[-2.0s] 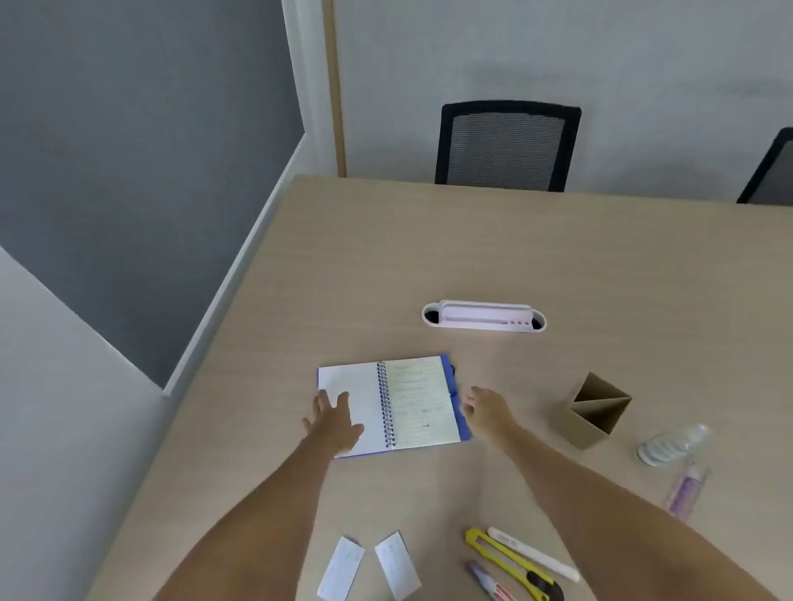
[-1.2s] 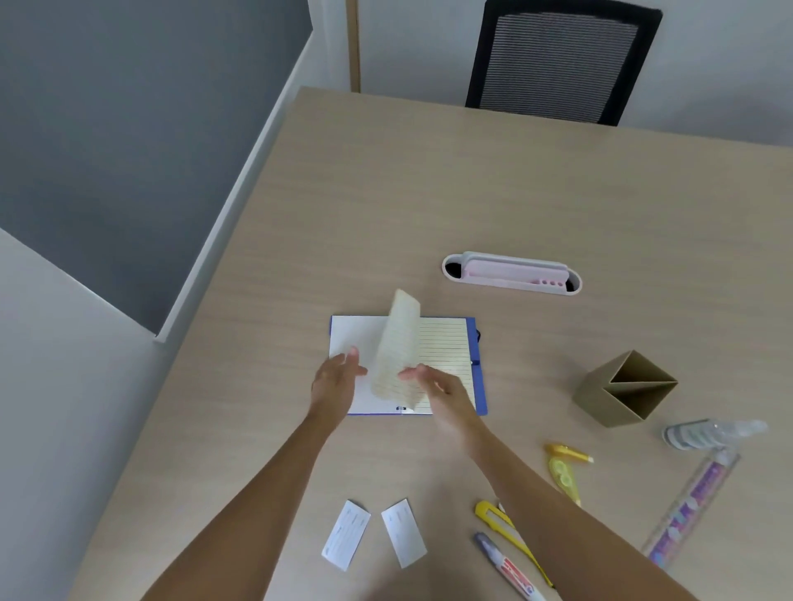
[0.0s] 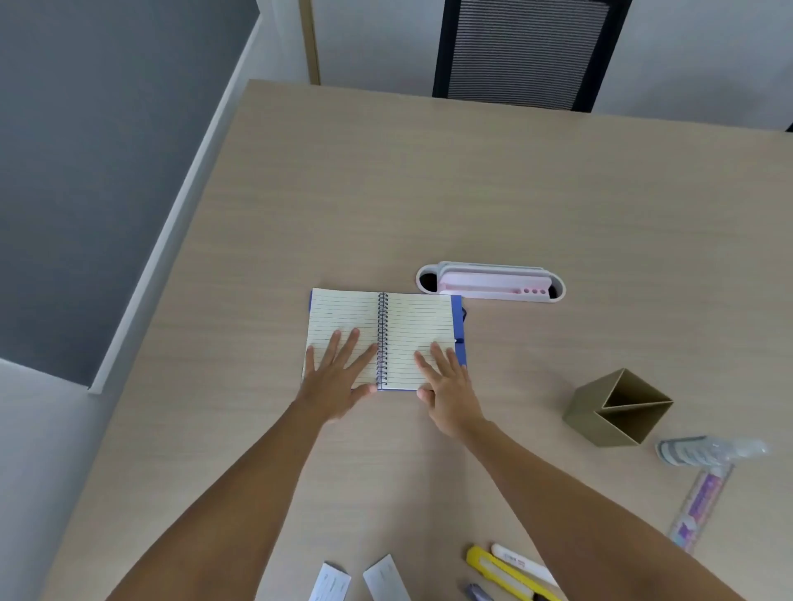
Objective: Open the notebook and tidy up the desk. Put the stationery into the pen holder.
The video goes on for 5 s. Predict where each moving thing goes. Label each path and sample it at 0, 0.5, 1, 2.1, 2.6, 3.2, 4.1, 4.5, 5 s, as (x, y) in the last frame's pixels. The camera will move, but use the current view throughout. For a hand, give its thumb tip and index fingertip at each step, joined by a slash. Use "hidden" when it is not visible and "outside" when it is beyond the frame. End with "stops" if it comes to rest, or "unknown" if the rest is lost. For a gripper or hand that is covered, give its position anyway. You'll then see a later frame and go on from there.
purple patterned ruler: (698, 509) (698, 509) (698, 509) (698, 509) (698, 509) (698, 509) (688, 556) (658, 559) (668, 540)
yellow utility knife: (508, 576) (508, 576) (508, 576) (508, 576) (515, 580) (582, 436) (612, 392) stops
slim white pen: (523, 563) (523, 563) (523, 563) (523, 563) (517, 539) (708, 381) (642, 382) stops
white correction pen with red label: (478, 594) (478, 594) (478, 594) (478, 594) (478, 594) (478, 594) (478, 594) outside (549, 519)
small orange-yellow pen: (573, 509) (573, 509) (653, 522) hidden hidden hidden hidden hidden hidden
yellow-green correction tape: hidden hidden (601, 565) (661, 434) hidden hidden hidden hidden hidden
left hand: (378, 383)/(374, 340) (448, 462)/(438, 439) (551, 537)/(578, 508) (609, 428)/(619, 420) (510, 586)/(510, 558) (579, 451)/(580, 451) (619, 417)/(626, 377) outside/(501, 597) (563, 548)/(554, 538)
right hand: (424, 385)/(419, 350) (544, 457)/(530, 447) (617, 512)/(614, 488) (660, 542)/(656, 550) (587, 566)/(581, 554) (790, 395)/(784, 399) (756, 501)/(756, 517) (690, 516)/(729, 476) (708, 528)/(731, 456)

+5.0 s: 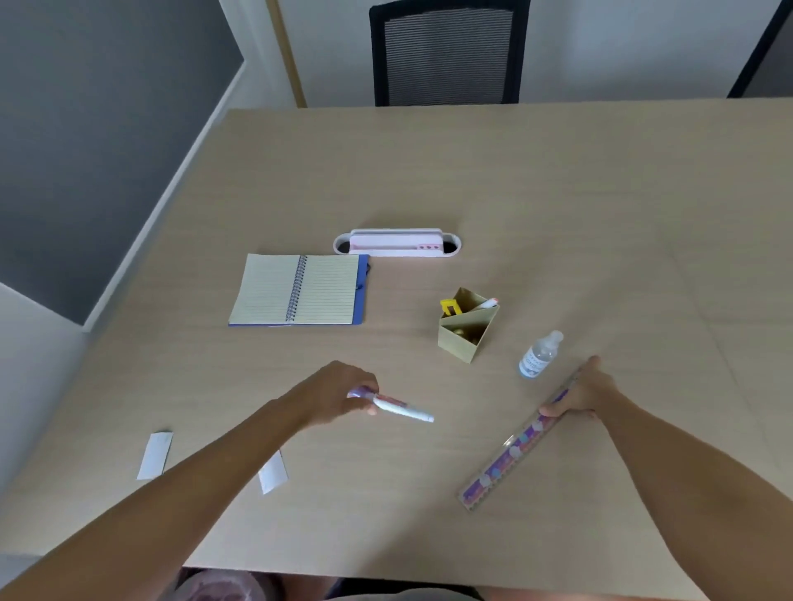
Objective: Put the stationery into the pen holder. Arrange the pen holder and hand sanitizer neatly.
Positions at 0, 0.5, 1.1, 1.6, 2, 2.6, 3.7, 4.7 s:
olive pen holder: (466, 326) (466, 326) (466, 326) (472, 324) (470, 323) (412, 254) stops
hand sanitizer spray bottle: (540, 354) (540, 354) (540, 354) (540, 354) (540, 354) hidden (523, 335) (469, 241)
purple patterned ruler: (523, 440) (581, 394) (557, 222) (480, 247) (479, 248) (442, 187) (440, 176) (440, 176)
yellow utility knife: (450, 307) (450, 307) (450, 307) (450, 307) (452, 306) (395, 240) (394, 233) (394, 233)
slim white pen: (487, 304) (487, 304) (487, 304) (487, 304) (488, 297) (419, 227) (418, 219) (418, 219)
white correction pen with red label: (392, 404) (454, 272) (460, 283) (464, 291) (461, 293) (401, 228) (400, 220) (400, 220)
left hand: (375, 407)/(373, 403) (453, 256)/(450, 253) (467, 295)/(462, 281) (454, 326)/(449, 307) (449, 323)/(444, 316) (396, 255)/(398, 256) (422, 352)/(417, 329) (401, 338)/(395, 319)
right hand: (538, 418)/(585, 369) (640, 336)/(652, 325) (629, 160)/(638, 153) (483, 206)/(479, 189) (497, 315)/(473, 323) (431, 250)/(419, 259) (511, 355)/(514, 337) (471, 326)/(487, 307)

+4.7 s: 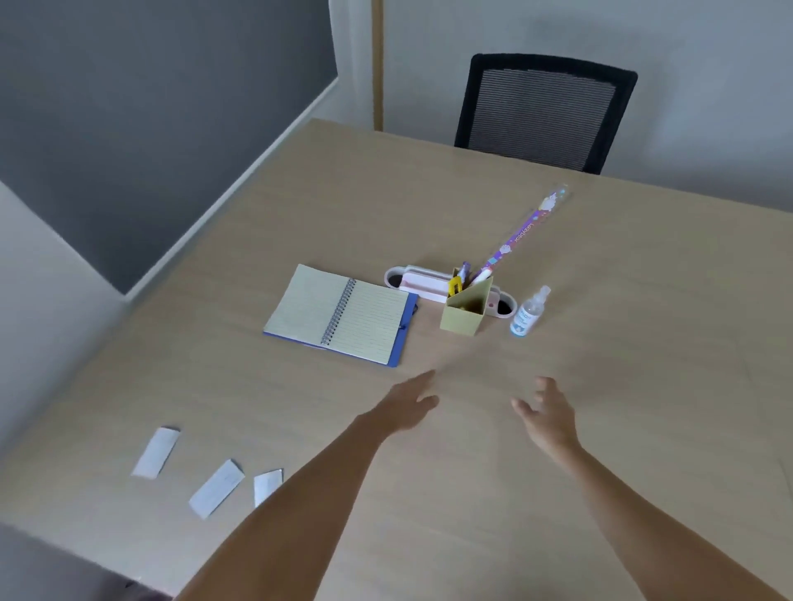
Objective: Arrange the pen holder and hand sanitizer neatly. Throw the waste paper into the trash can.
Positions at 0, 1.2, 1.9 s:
white paper slip: (156, 452) (173, 447) outside
white paper slip: (217, 488) (184, 515) (35, 584)
white paper slip: (268, 487) (195, 494) (34, 580)
left hand: (436, 400)/(433, 375) (161, 466)/(149, 447) outside
right hand: (513, 404)/(534, 387) (193, 513)/(235, 469) (71, 560)/(60, 564)

